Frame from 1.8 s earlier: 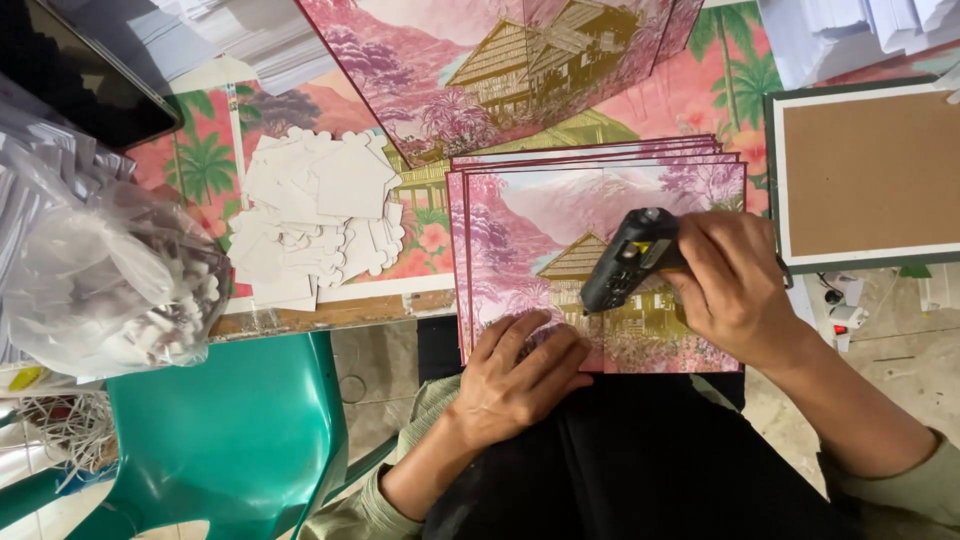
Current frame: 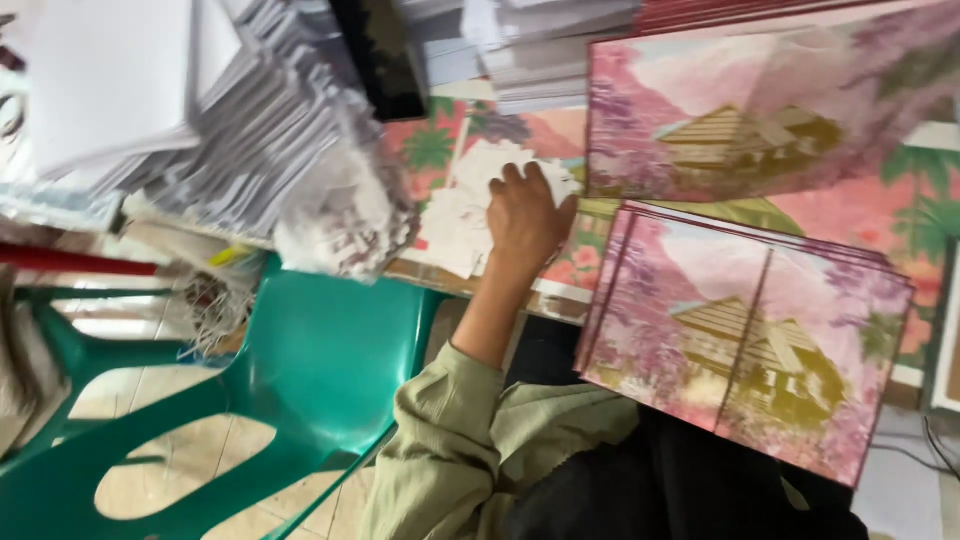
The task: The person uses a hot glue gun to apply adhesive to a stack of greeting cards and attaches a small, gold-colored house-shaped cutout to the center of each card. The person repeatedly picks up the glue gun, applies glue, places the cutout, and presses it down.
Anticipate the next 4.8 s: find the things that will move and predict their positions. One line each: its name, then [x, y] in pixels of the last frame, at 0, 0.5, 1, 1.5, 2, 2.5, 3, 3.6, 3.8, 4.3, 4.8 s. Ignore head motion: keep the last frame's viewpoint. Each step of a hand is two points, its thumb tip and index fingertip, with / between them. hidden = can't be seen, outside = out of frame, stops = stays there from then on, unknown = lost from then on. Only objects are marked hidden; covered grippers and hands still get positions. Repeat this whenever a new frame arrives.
gold house-shaped cutout: hidden hidden hidden hidden [528, 201] [766, 320] [749, 344] [753, 331] [771, 333] [774, 337] [742, 335]
left hand: [577, 204]/[527, 175] [577, 198]/[532, 180] [554, 221]/[522, 210] [553, 263]/[521, 223] [523, 221]/[519, 227] [754, 336]/[757, 296] [726, 327]/[728, 314] [744, 352]/[727, 288] [700, 445]/[740, 319] [709, 422]/[672, 313] [720, 338]/[717, 291]

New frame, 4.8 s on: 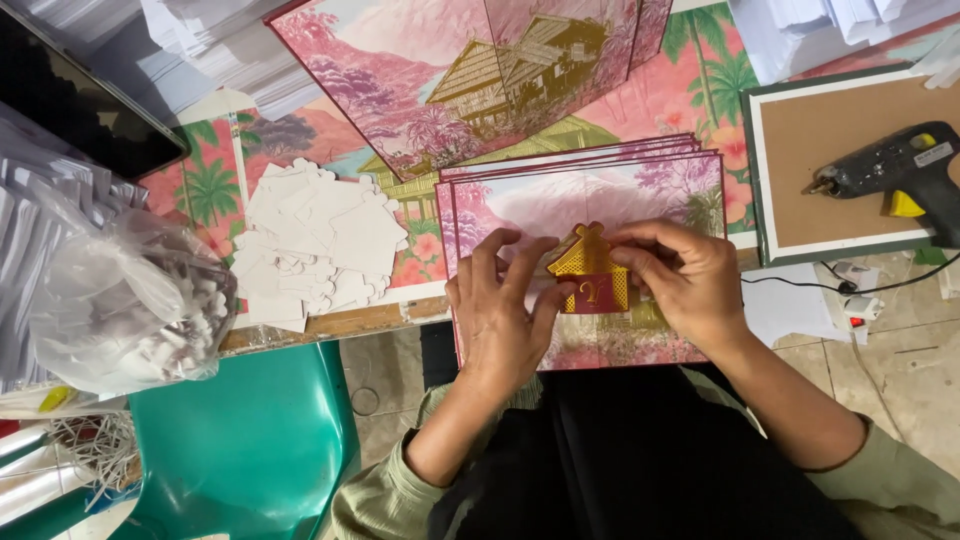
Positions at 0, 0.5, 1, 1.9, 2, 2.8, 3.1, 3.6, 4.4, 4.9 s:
stack of pink greeting cards: [585, 258] [585, 258] [585, 258] [640, 222] [635, 242] [654, 232] [731, 247] [753, 224] outside hidden
gold house-shaped cutout: [590, 274] [588, 268] [588, 271] hidden hidden [607, 245] [636, 288] [713, 230] outside hidden
left hand: [572, 286]/[550, 241] [570, 281]/[563, 250] [602, 313]/[567, 250] [426, 288]/[385, 227] [438, 288]/[399, 207] [602, 290]/[443, 198] [612, 383]/[466, 200] outside/[624, 421] [595, 391]/[596, 389] [552, 324]/[518, 345]
right hand: [618, 251]/[611, 241] [611, 241]/[597, 226] [604, 248]/[598, 240] [746, 281]/[789, 219] [727, 253]/[762, 181] [763, 310]/[811, 225] [854, 320]/[912, 208] [897, 325]/[950, 231] outside unknown

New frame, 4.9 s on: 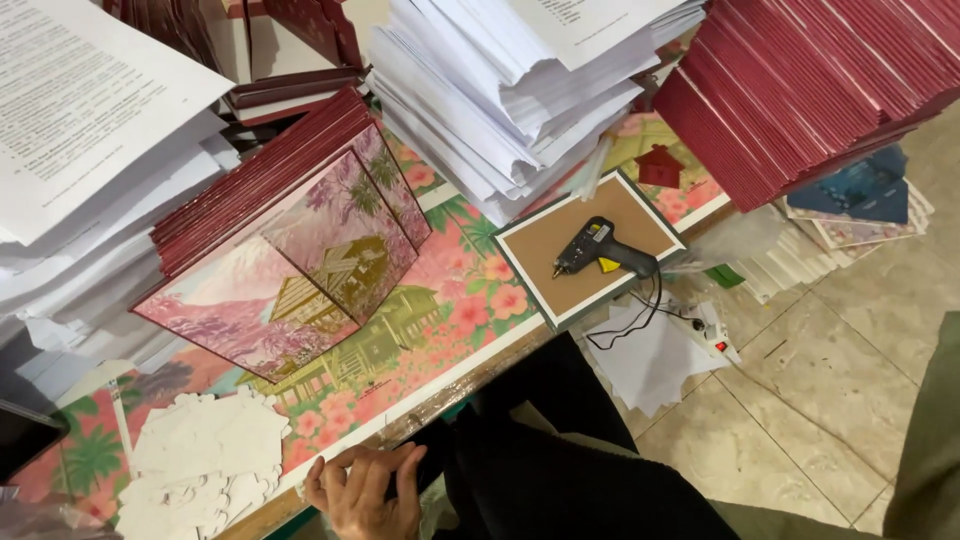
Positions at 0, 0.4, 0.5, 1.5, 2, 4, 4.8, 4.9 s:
black hot glue gun: [600, 246] [600, 246] [600, 246] [600, 246] [559, 263] [550, 255] [566, 247] [566, 247]
pink greeting card: [293, 270] [293, 270] [293, 270] [419, 370] [432, 365] stops
gold house-shaped cutout: hidden hidden hidden hidden hidden [226, 405] [389, 357] [393, 357]
left hand: [422, 445]/[400, 476] [360, 420]/[357, 427] [317, 387]/[274, 372] [465, 461]/[418, 413] [441, 441]/[448, 415] [248, 441]/[243, 434] [410, 376]/[392, 368] [410, 372]/[393, 367]

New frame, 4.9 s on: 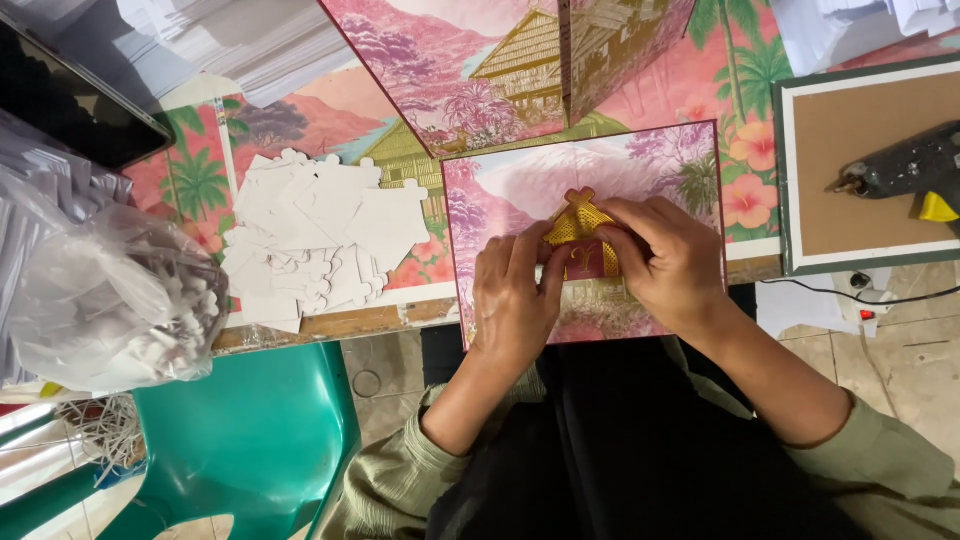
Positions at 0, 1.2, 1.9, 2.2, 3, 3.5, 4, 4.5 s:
black hot glue gun: [918, 168] [918, 168] [918, 168] [819, 182] [639, 208] [636, 199] [767, 183] [937, 162]
pink greeting card: [513, 67] outside [589, 254] stops
gold house-shaped cutout: hidden hidden [387, 225] [387, 225] [387, 225] [387, 225] [399, 214] [451, 234]
left hand: [567, 244]/[551, 229] [548, 278]/[537, 256] [584, 356]/[594, 332] [584, 353]/[590, 332] [580, 346]/[588, 326] [596, 369]/[582, 329] [424, 251]/[376, 221] [414, 264]/[416, 260]
right hand: [602, 223]/[595, 206] outside [837, 184]/[913, 151] unknown

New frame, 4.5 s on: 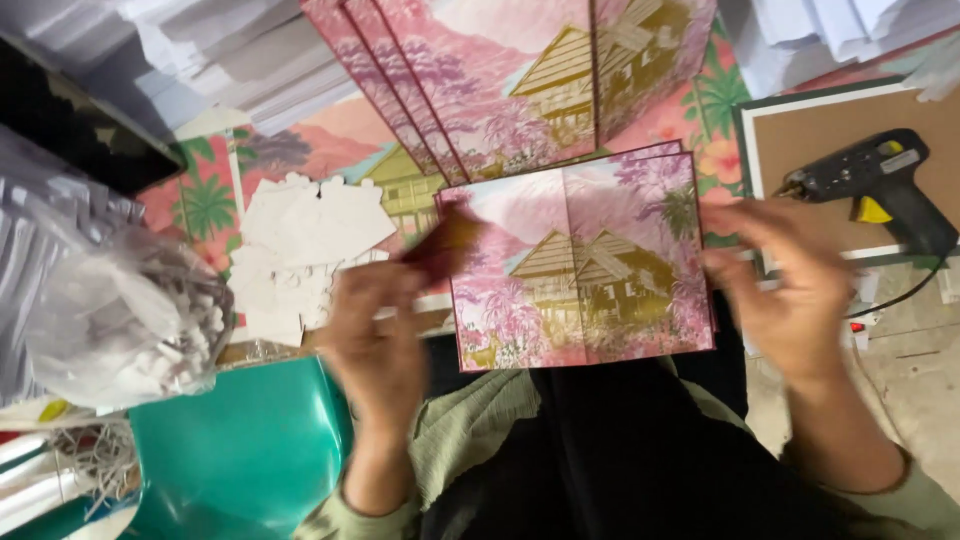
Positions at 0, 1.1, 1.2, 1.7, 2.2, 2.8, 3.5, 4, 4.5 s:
black hot glue gun: [873, 174] [873, 174] [873, 174] [873, 174] [873, 174] [612, 246] [593, 202] [845, 155] [888, 179]
gold house-shaped cutout: [442, 247] [573, 264] [573, 261] [574, 262] hidden hidden hidden hidden hidden
pink greeting card: [558, 78] [558, 78] [558, 78] [591, 59] [557, 276] [569, 270] stops
gold house-shaped cutout: hidden hidden hidden hidden [344, 222] [344, 222] [344, 222] [345, 216] [368, 225]
left hand: [409, 276]/[411, 272] [556, 277]/[548, 256] [555, 277]/[547, 256] [546, 283]/[537, 260] [578, 359]/[592, 338] [576, 355]/[587, 338] [568, 351]/[581, 337] [406, 237]/[346, 203] [333, 260]/[340, 255]
right hand: [709, 244]/[726, 211] [598, 234]/[611, 224] [616, 151]/[677, 128] outside [772, 221]/[817, 198] [641, 255]/[661, 219] [661, 189]/[640, 172] [851, 185]/[875, 257] [781, 218]/[831, 178]

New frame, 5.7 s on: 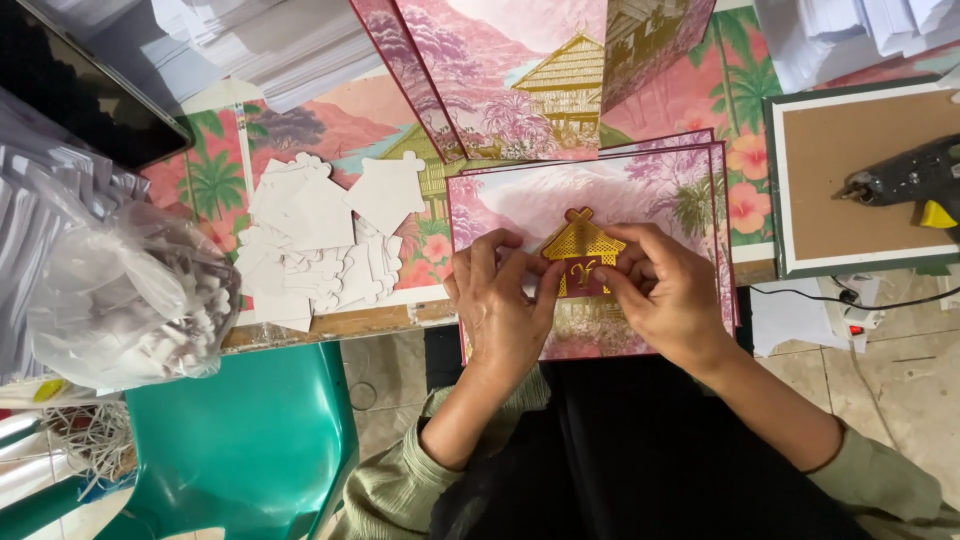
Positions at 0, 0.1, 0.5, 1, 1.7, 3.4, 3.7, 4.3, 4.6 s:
black hot glue gun: [921, 177] [921, 177] [921, 177] [913, 181] [902, 186] hidden [889, 178] stops
gold house-shaped cutout: [582, 256] [581, 257] [585, 262] [587, 280] hidden hidden hidden hidden hidden
pink greeting card: [562, 75] [562, 75] [562, 75] [691, 88] [586, 275] [581, 267] stops
gold house-shaped cutout: [387, 191] [387, 191] [387, 191] [387, 191] [387, 191] [370, 183] [506, 241] [588, 261] [583, 266]
left hand: [564, 263]/[540, 280] [564, 264]/[538, 281] [564, 265]/[545, 250] [458, 271]/[417, 214] [605, 378]/[597, 332] [367, 192]/[365, 196] [479, 267]/[463, 245] [540, 264]/[536, 265] [555, 269]/[538, 283]
right hand: [598, 270]/[607, 228] [600, 268]/[606, 229] [642, 66]/outside [832, 121]/[862, 80] [844, 237]/[922, 184] unknown

